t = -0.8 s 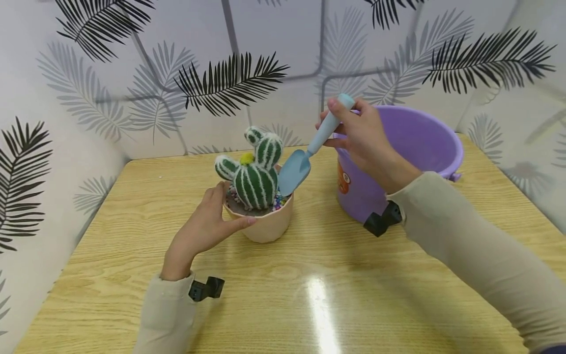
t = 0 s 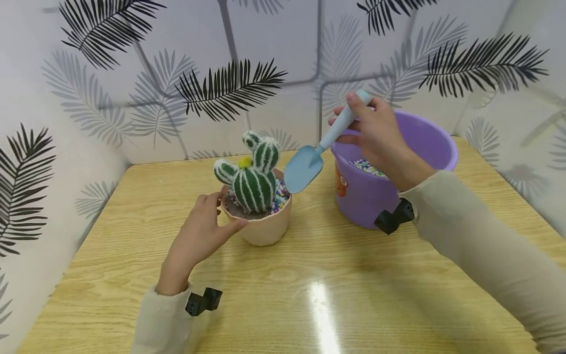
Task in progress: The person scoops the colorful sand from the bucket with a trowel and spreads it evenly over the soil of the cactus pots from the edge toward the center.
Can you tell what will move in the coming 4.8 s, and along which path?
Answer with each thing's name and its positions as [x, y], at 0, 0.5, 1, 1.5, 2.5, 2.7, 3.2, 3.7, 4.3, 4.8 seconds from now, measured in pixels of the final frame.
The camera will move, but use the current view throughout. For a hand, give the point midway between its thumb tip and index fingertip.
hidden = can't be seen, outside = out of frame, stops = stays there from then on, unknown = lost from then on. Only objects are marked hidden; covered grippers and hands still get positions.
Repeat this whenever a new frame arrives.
light blue plastic trowel: [323, 147] [338, 139] [357, 130] [377, 123] [409, 119] [409, 120] [413, 124] [414, 128] stops
left hand: [240, 204] [244, 211] [254, 208] [273, 214] [305, 209] [308, 205] [314, 199] [320, 194] [327, 185] [333, 173]
right hand: [344, 103] [363, 94] [386, 86] [411, 79] [446, 73] [446, 76] [445, 80] [443, 85] [438, 89] [430, 89]

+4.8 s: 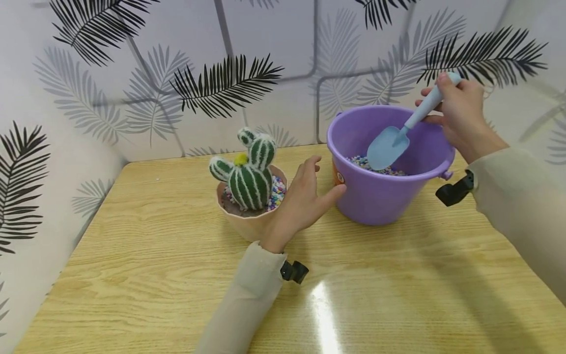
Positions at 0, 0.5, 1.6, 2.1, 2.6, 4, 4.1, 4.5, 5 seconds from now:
light blue plastic trowel: [408, 126] [405, 126] [396, 134] [396, 135] [393, 140] [387, 149] [387, 149] [393, 147] [393, 135]
left hand: [329, 170] [334, 160] [341, 151] stops
right hand: [428, 84] [422, 84] [396, 100] [397, 102] [397, 102] [388, 113] [389, 113] [399, 110] [408, 102]

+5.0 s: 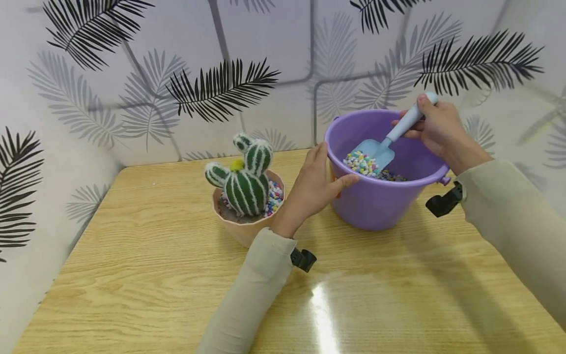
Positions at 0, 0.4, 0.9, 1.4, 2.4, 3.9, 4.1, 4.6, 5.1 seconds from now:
light blue plastic trowel: [390, 139] [392, 133] [392, 130] [391, 127] [389, 122] [358, 136] [353, 137] [342, 141] [336, 145]
right hand: [405, 105] [413, 101] [418, 98] [422, 96] [429, 96] [393, 108] [390, 109] [379, 112] [371, 115]

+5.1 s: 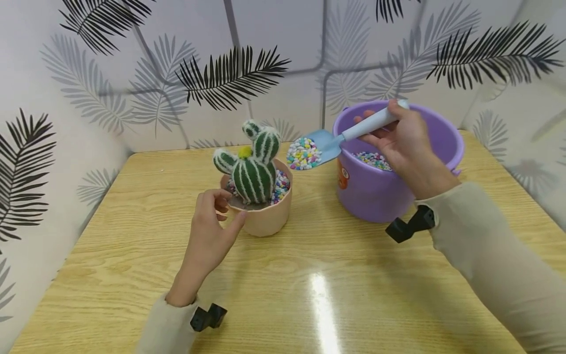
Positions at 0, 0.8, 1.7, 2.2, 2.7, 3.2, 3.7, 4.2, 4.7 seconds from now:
light blue plastic trowel: [345, 137] [338, 140] [335, 141] [334, 140] [334, 140] [332, 142] [331, 142] [329, 141] [326, 141]
left hand: [243, 203] [237, 185] [243, 191] [245, 190] [250, 190] [250, 193] [254, 190] [249, 190] [244, 189]
right hand: [382, 107] [374, 108] [369, 108] [366, 107] [367, 107] [365, 108] [364, 109] [361, 107] [354, 106]

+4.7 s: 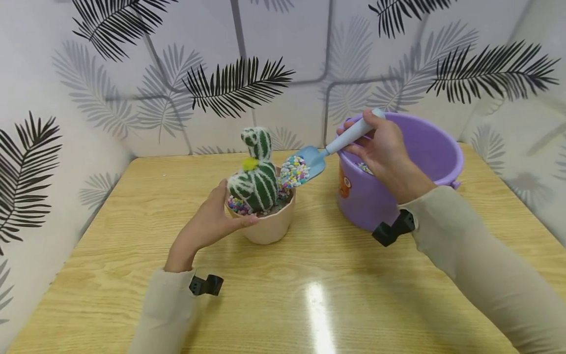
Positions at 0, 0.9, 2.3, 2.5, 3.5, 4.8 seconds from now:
light blue plastic trowel: [329, 149] [324, 151] [312, 157] [314, 156] [334, 147] [369, 134]
left hand: [247, 194] [248, 195] [249, 194] [250, 195] [242, 202] [273, 219]
right hand: [358, 117] [346, 116] [327, 120] [329, 118] [353, 106] [402, 91]

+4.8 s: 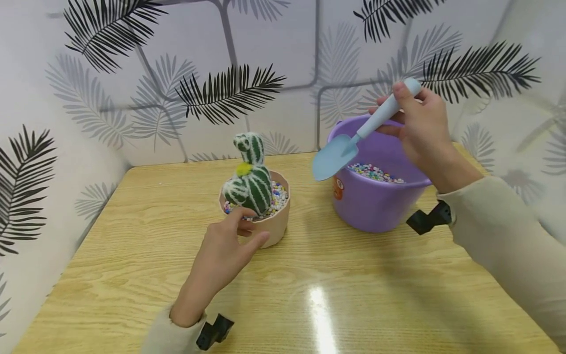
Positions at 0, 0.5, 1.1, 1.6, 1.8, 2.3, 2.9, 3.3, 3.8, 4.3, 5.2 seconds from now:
light blue plastic trowel: [358, 136] [376, 130] [396, 122] [403, 126] [404, 129] [405, 133] [403, 137] [400, 144] [395, 147] [396, 136] [383, 148]
left hand: [267, 222] [291, 219] [309, 204] [323, 188] [328, 183] [332, 170] [340, 160] stops
right hand: [387, 93] [410, 88] [431, 82] [437, 88] [437, 91] [429, 96] [417, 100] [404, 110] [393, 117] [392, 111] [387, 117]

